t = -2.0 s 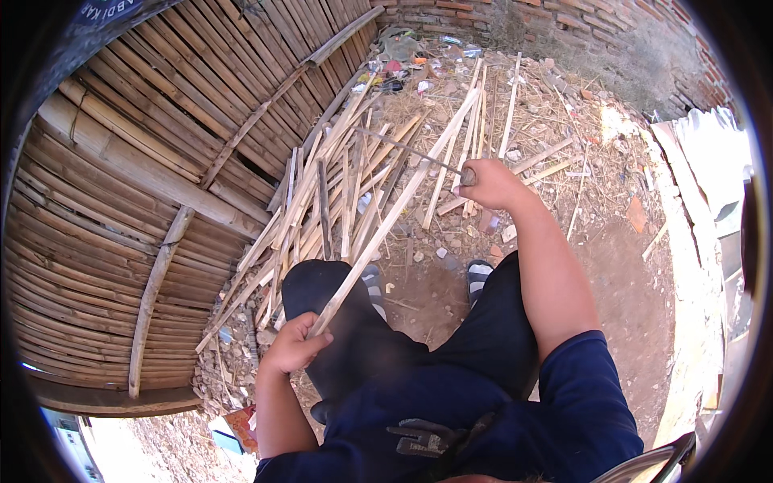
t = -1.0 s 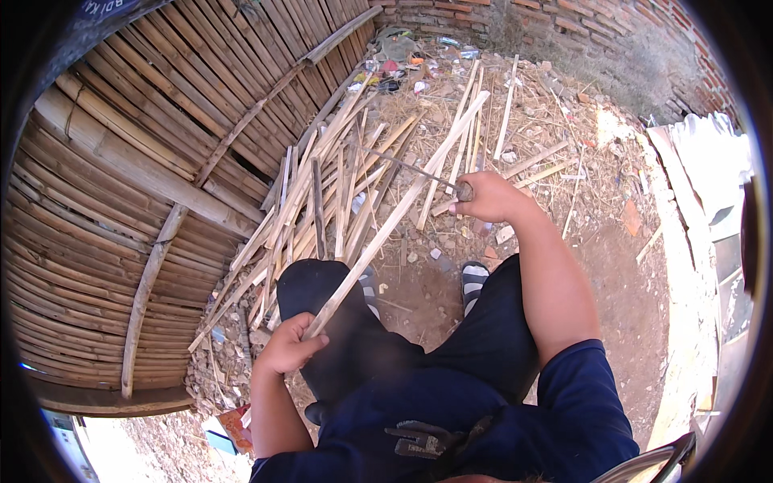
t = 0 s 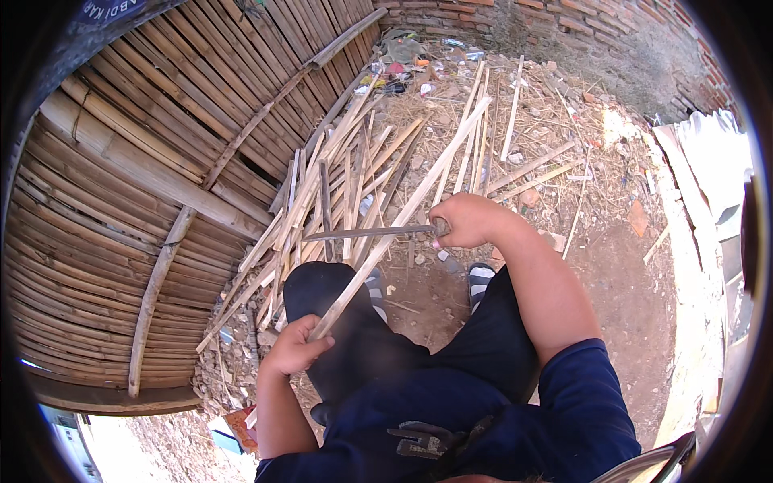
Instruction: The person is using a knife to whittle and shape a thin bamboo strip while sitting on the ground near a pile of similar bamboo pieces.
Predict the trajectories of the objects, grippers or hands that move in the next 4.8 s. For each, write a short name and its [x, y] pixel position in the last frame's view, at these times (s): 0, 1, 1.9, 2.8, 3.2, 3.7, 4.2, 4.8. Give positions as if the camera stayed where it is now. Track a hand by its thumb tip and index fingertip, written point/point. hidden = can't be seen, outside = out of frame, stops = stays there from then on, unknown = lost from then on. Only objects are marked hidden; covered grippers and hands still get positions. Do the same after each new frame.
long-bladed knife: [376, 232] [439, 163] [456, 162] [391, 200] [433, 160] [379, 217] [417, 178] [417, 176]
right hand: [439, 248]/[437, 220] [470, 206]/[476, 185] [473, 202]/[481, 180] [449, 231]/[449, 205] [467, 204]/[474, 180] [443, 237]/[444, 211] [458, 216]/[461, 193] [460, 216]/[464, 195]

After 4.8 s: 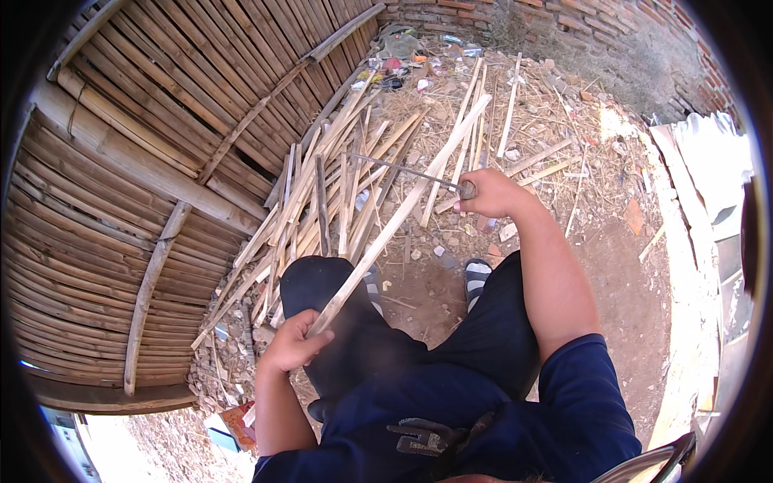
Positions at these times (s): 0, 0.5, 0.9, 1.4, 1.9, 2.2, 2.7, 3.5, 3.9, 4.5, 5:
long-bladed knife: [413, 171] [380, 211] [392, 192] [397, 191] [394, 198] [416, 167] [403, 181] [393, 197] [392, 193] [394, 193] [411, 171]
right hand: [456, 212]/[460, 190] [440, 230]/[439, 207] [446, 223]/[446, 200] [450, 223]/[449, 200] [451, 224]/[449, 200] [459, 209]/[462, 186] [455, 216]/[453, 193] [449, 227]/[448, 202] [450, 223]/[448, 199] [450, 223]/[449, 201] [460, 208]/[463, 188]

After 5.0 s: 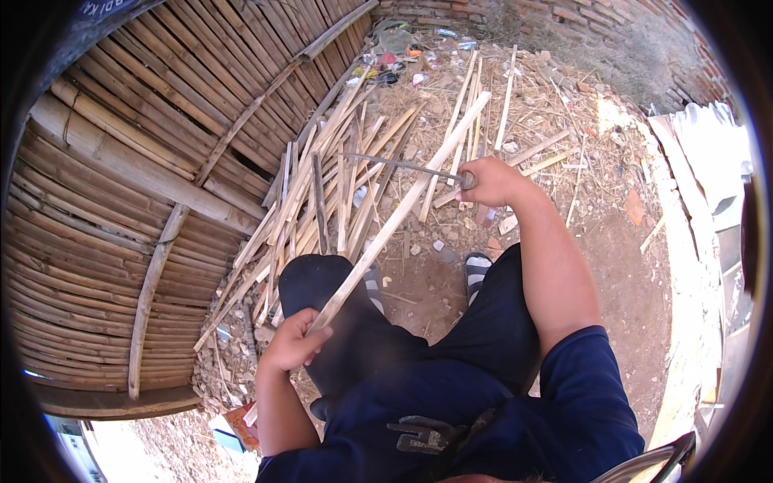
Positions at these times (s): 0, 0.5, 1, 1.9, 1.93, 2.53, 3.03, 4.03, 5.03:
long pale bamboo strip: [400, 213] [397, 210] [394, 206] [401, 210] [401, 210] [402, 208] [399, 201] [392, 214] [396, 192]
long-bladed knife: [407, 165] [407, 155] [405, 161] [383, 193] [377, 204] [378, 200] [425, 142] [364, 241] [385, 168]
left hand: [331, 331]/[324, 330] [330, 332]/[325, 331] [329, 331]/[323, 331] [331, 331]/[324, 331] [330, 331]/[324, 331] [330, 330]/[323, 331] [329, 331]/[322, 331] [331, 350]/[320, 342] [338, 347]/[331, 337]
right hand: [458, 202]/[460, 181] [457, 195]/[459, 174] [451, 202]/[453, 179] [445, 220]/[443, 195] [442, 226]/[439, 201] [442, 222]/[443, 200] [464, 188]/[470, 169] [436, 237]/[437, 215] [446, 202]/[452, 182]

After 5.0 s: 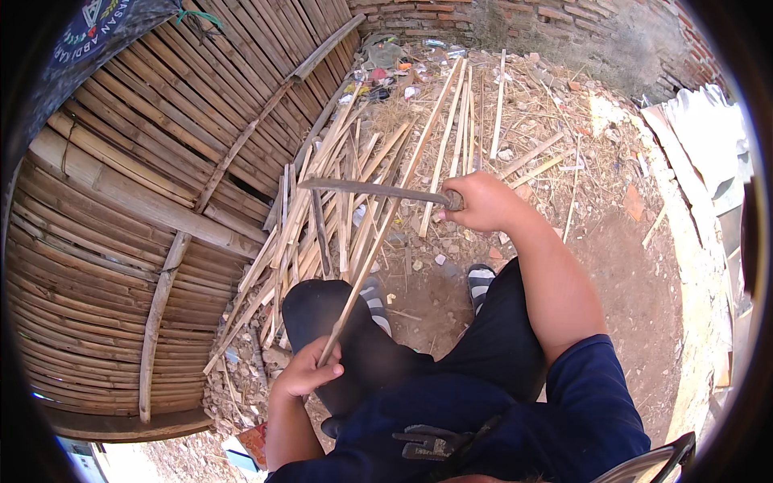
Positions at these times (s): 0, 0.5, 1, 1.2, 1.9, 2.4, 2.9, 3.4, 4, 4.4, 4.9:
long pale bamboo strip: [391, 213] [376, 208] [372, 210] [375, 206] [389, 213] [390, 217] stops
long-bladed knife: [379, 190] [397, 165] [363, 240] [394, 157] [378, 208] [395, 173] [379, 205] [359, 280] [358, 276] [405, 161] [378, 208]
left hand: [343, 369]/[336, 359] [349, 357]/[338, 352] stops
right hand: [442, 220]/[447, 199] [449, 209]/[454, 190] [431, 244]/[433, 224] [446, 205]/[451, 187] [443, 230]/[444, 211] [447, 215]/[452, 194] [442, 232]/[441, 208] [429, 270]/[422, 247] [428, 270]/[424, 246] [453, 207]/[458, 186] [440, 232]/[440, 210]

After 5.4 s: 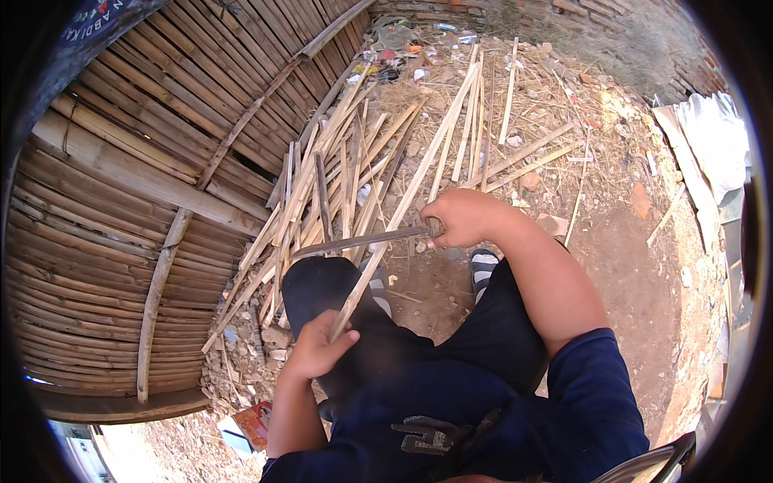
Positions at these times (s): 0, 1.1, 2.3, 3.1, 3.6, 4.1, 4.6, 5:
long-bladed knife: [367, 239] [435, 137] [368, 224] [400, 156] [365, 236] [406, 172] [423, 143] [372, 216]
right hand: [435, 244]/[432, 219] [465, 182]/[473, 160] [439, 232]/[435, 206] [455, 197]/[457, 176] [435, 241]/[431, 218] [451, 209]/[454, 185] [460, 189]/[467, 167] [441, 232]/[437, 204]

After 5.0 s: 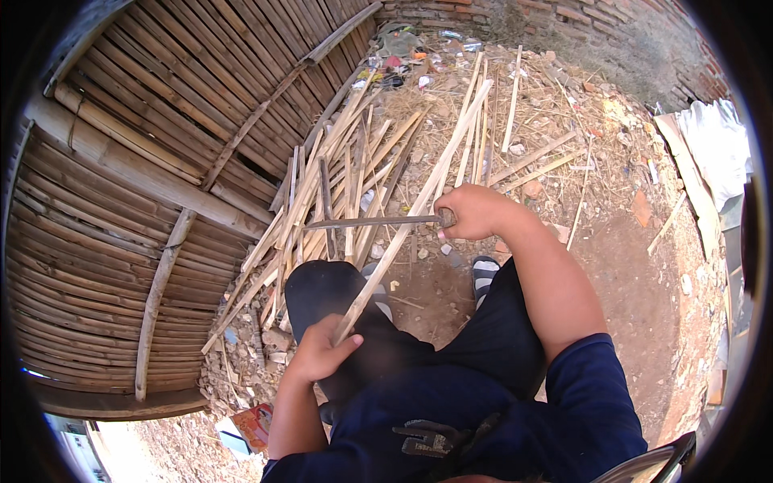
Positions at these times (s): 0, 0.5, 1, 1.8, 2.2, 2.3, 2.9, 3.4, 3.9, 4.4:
long-bladed knife: [378, 221] [423, 164] [402, 181] [392, 190] [384, 210] [380, 220] [381, 216] [404, 181] [423, 161] [386, 211]
right hand: [446, 238]/[442, 211] [463, 206]/[466, 183] [456, 217]/[456, 192] [451, 221]/[452, 201] [447, 229]/[446, 207] [445, 234]/[443, 211] [448, 234]/[444, 209] [459, 216]/[460, 195] [465, 203]/[469, 182] [449, 229]/[448, 205]

